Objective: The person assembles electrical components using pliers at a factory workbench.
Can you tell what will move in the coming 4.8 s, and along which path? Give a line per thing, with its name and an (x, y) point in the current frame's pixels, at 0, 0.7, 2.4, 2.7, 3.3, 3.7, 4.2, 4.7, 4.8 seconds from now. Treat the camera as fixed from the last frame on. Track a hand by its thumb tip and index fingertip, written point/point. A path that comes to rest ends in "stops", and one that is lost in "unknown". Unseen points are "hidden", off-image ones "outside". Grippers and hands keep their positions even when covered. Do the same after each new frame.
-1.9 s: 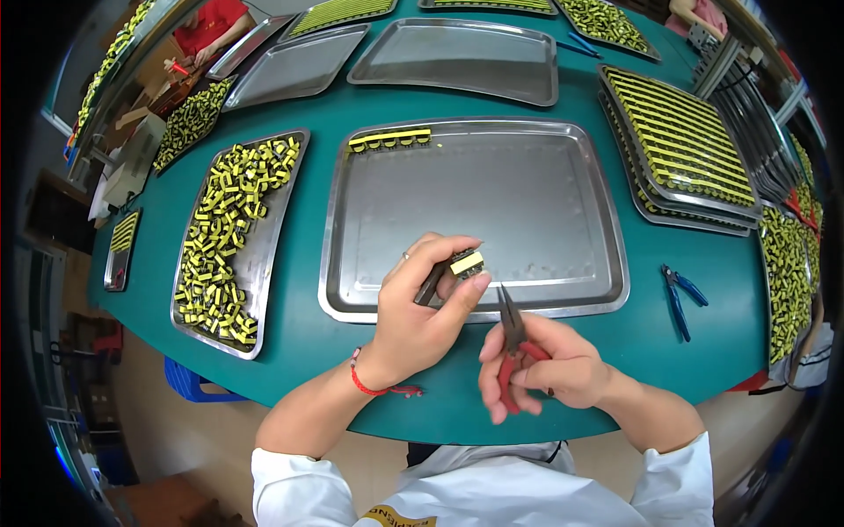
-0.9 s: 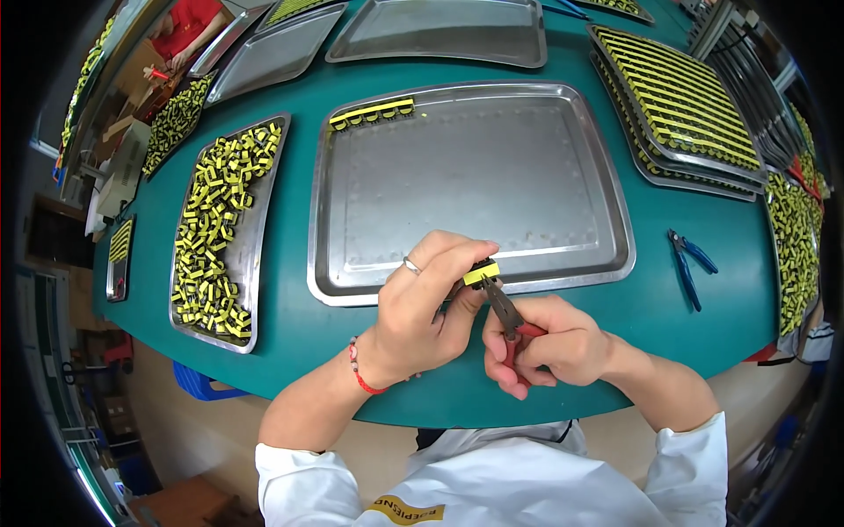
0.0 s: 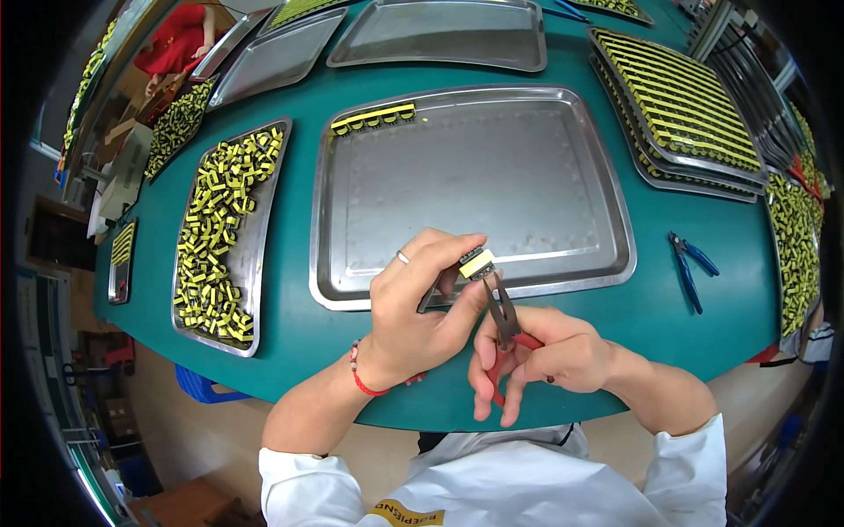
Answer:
red-handled needle-nose pliers: (508, 328) (548, 298) (525, 295) (552, 278) (547, 285) (518, 313) (536, 294) (536, 313) (539, 309)
small grey square plate: (433, 292) (438, 285) (460, 296) (462, 286) (460, 287) (461, 290) (461, 296) (464, 306) (470, 310)
yellow and black transformer: (476, 263) (478, 266) (483, 293) (475, 289) (463, 283) (472, 284) (470, 282) (477, 307) (483, 306)
left hand: (473, 280)/(485, 243) (493, 283)/(487, 253) (454, 233)/(518, 239) (484, 264)/(491, 224) (477, 258)/(484, 224) (458, 233)/(504, 239) (469, 245)/(496, 235) (496, 298)/(511, 241) (495, 302)/(514, 241)
right hand: (527, 377)/(488, 364) (509, 330)/(510, 297) (485, 313)/(490, 277) (517, 282)/(505, 249) (503, 292)/(506, 265) (506, 297)/(491, 278) (499, 296)/(498, 264) (489, 341)/(487, 291) (490, 336)/(487, 291)

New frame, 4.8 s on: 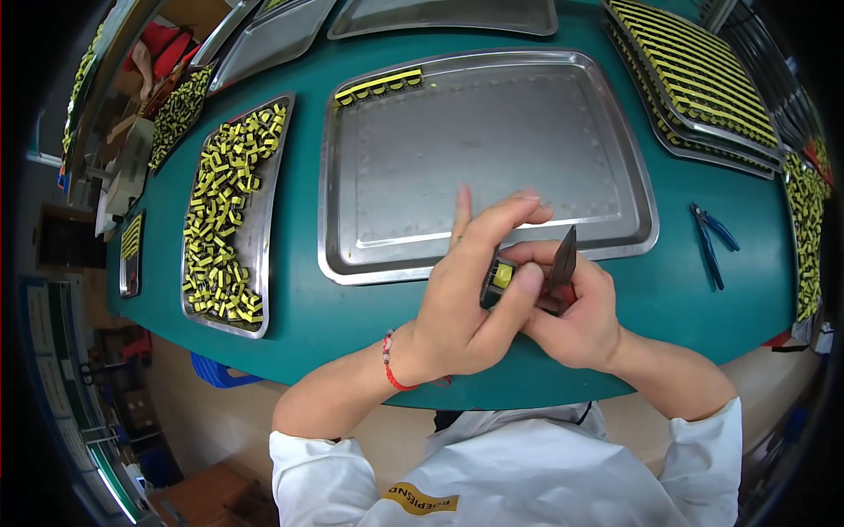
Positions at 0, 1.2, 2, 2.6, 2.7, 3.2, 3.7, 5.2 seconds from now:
red-handled needle-nose pliers: (561, 279) (574, 269) (587, 256) (589, 239) (591, 241) (490, 69) (450, 52) (550, 296)
small grey square plate: (488, 281) hidden hidden hidden hidden hidden hidden (449, 243)
yellow and black transformer: (502, 275) hidden (511, 266) (525, 261) (527, 258) (467, 92) (442, 72) (429, 73)
left hand: (515, 272)/(534, 205) (529, 293)/(562, 205) (548, 273)/(554, 202) (268, 156)/(264, 150) (262, 172)/(254, 164) (267, 169)/(249, 166) (268, 175)/(253, 174) (490, 247)/(506, 191)
right hand: (510, 308)/(505, 260) (517, 294)/(516, 253) (525, 280)/(527, 247) (542, 261)/(544, 224) (543, 265)/(547, 222) (474, 102)/(484, 84) (453, 76)/(467, 59) (573, 350)/(531, 335)

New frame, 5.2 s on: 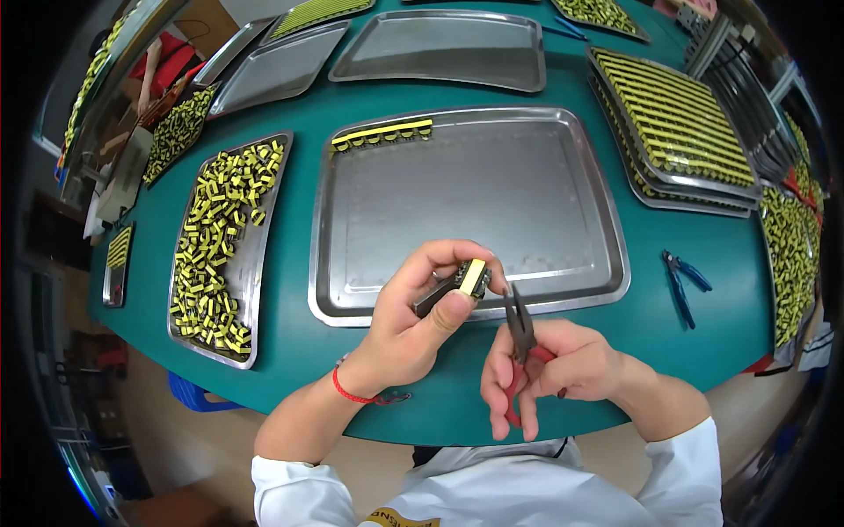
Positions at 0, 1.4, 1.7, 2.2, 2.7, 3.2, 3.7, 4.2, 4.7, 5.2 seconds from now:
red-handled needle-nose pliers: (524, 343) (508, 345) (508, 344) (507, 354) (540, 318) (560, 334) (540, 332) (533, 334) (575, 305) (580, 309)
small grey square plate: (434, 295) (449, 327) (440, 311) (435, 298) (455, 314) (454, 315) (457, 315) (456, 308) (456, 303) (454, 299)
yellow and black transformer: (472, 278) (485, 293) (476, 281) (472, 277) (495, 298) (518, 303) (478, 317) (483, 318) (466, 295) (458, 301)
left hand: (470, 301)/(487, 249) (475, 304)/(494, 273) (476, 298)/(486, 265) (482, 292)/(473, 262) (504, 312)/(498, 288) (443, 270)/(498, 274) (423, 280)/(516, 258) (448, 280)/(520, 259) (463, 255)/(486, 232) (475, 278)/(483, 230)
right hand: (544, 391)/(505, 377) (521, 391)/(501, 383) (526, 391)/(488, 382) (515, 379)/(482, 367) (501, 320)/(519, 287) (507, 325)/(526, 286) (487, 334)/(489, 292) (483, 336)/(483, 297) (529, 297)/(521, 274) (531, 302)/(525, 286)

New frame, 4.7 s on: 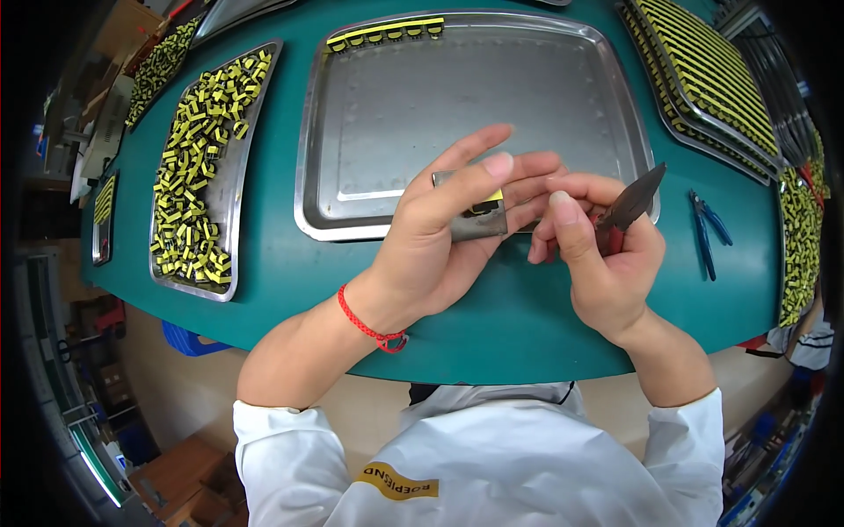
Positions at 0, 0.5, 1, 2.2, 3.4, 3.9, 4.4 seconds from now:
red-handled needle-nose pliers: (616, 223) (624, 228) (576, 250) (569, 238) (601, 283) (620, 219) (486, 25)
small grey square plate: (472, 211) (470, 206) (468, 213) (482, 230) hidden hidden hidden
yellow and black transformer: (485, 202) (475, 209) (487, 230) hidden (545, 221) (573, 184) (478, 36)
left hand: (488, 146)/(508, 133) (499, 178)/(504, 131) (523, 216)/(517, 123) (516, 208)/(551, 182) (535, 242)/(537, 210) (521, 197)/(508, 198) (521, 222)/(503, 206)
right hand: (564, 207)/(553, 180) (567, 213)/(558, 194) (519, 260)/(514, 201) (498, 254)/(502, 217) (525, 243)/(561, 228) (549, 196)/(568, 165) (481, 47)/(498, 43)

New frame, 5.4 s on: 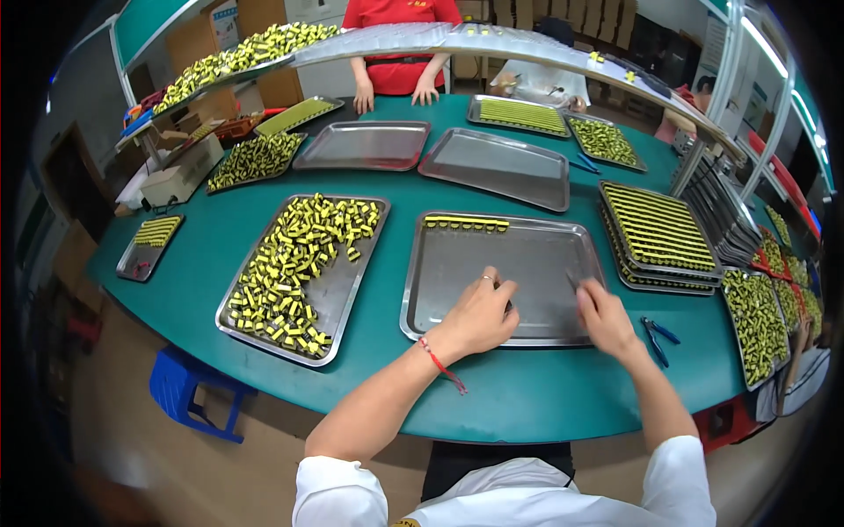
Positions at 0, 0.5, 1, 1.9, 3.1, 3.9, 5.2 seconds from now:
red-handled needle-nose pliers: (578, 289) (601, 383) stops
metal tray with rows of transformers: (658, 229) (658, 229) (658, 229) (658, 229) (658, 229) (651, 239) (518, 177)
left hand: (513, 311)/(511, 290) (555, 406)/(569, 384) (594, 385)/(611, 366) (795, 352)/(799, 329) (757, 348)/(756, 324) (607, 222)/(589, 216) (439, 155)/(442, 169)
right hand: (579, 294)/(579, 293) (592, 389)/(604, 377) (659, 369)/(664, 359) (706, 284)/(705, 278) (734, 299)/(734, 290) (708, 250)/(707, 258) (601, 172)/(603, 184)

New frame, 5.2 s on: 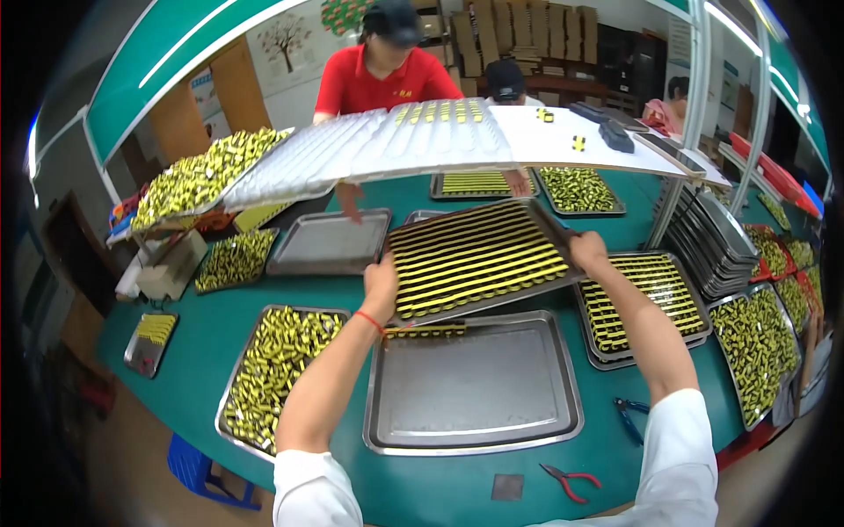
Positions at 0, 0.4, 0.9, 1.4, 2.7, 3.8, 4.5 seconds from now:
metal tray with rows of transformers: (477, 260) (424, 250) (383, 211) hidden hidden hidden hidden
metal tray with rows of transformers: (641, 302) (641, 302) (641, 302) (641, 302) (636, 303) (637, 306) (533, 267)
left hand: (391, 254)/(398, 264) (337, 238)/(350, 254) (287, 237)/(298, 242) (487, 278)/(487, 277) (560, 286)/(556, 293) (562, 286)/(563, 298) (417, 245)/(432, 258)
right hand: (569, 233)/(574, 244) (513, 217)/(518, 233) (499, 201)/(500, 207) (694, 307)/(698, 301) (684, 289)/(687, 299) (692, 295)/(689, 306) (621, 242)/(619, 259)

